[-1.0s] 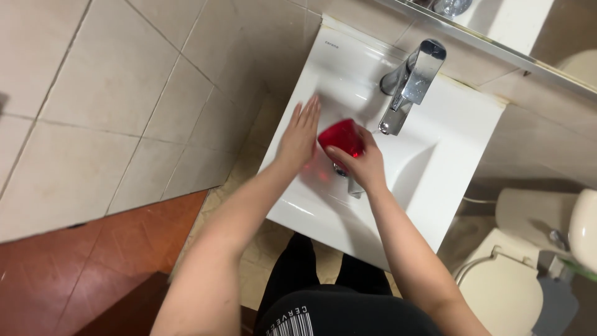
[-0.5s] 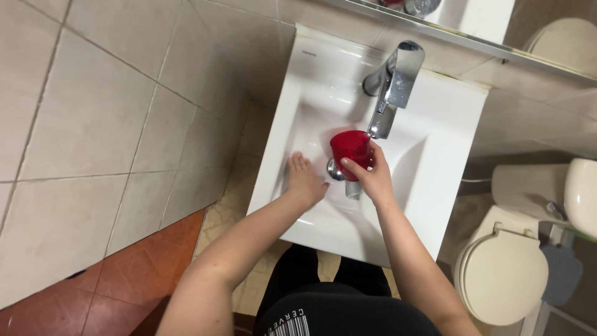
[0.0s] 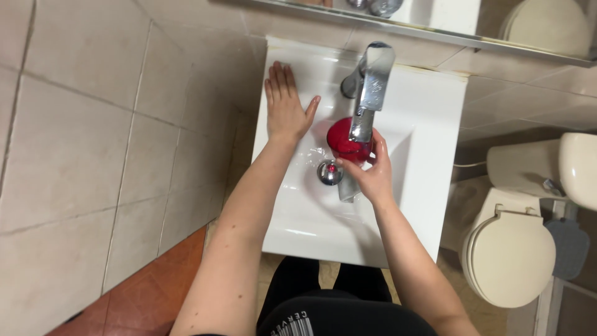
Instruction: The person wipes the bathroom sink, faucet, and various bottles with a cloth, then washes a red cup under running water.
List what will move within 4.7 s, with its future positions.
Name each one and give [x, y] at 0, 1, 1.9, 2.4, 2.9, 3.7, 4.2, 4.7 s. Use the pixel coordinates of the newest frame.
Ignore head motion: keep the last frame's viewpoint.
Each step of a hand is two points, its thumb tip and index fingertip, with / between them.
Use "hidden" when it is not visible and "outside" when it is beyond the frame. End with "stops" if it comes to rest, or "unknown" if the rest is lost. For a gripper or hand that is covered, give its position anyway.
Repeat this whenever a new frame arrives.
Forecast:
red plastic cup: [349, 140] [393, 155] [305, 166] [298, 170] [296, 171] [280, 170] [285, 171] [302, 168]
small gray cloth: [348, 189] [348, 189] [351, 149] [341, 145] [333, 142] [321, 137] [314, 151] [337, 146]
left hand: [320, 96]/[290, 68] [377, 125]/[365, 133] [331, 176]/[296, 152] [323, 181]/[288, 157] [322, 183]/[286, 158] [305, 181]/[267, 157] [312, 184]/[274, 158] [323, 181]/[293, 153]
right hand: [337, 161]/[368, 128] [372, 168]/[412, 144] [349, 142]/[344, 143] [326, 134]/[324, 128] [336, 114]/[337, 133] [313, 137]/[315, 128] [313, 156]/[314, 147] [329, 133]/[328, 124]

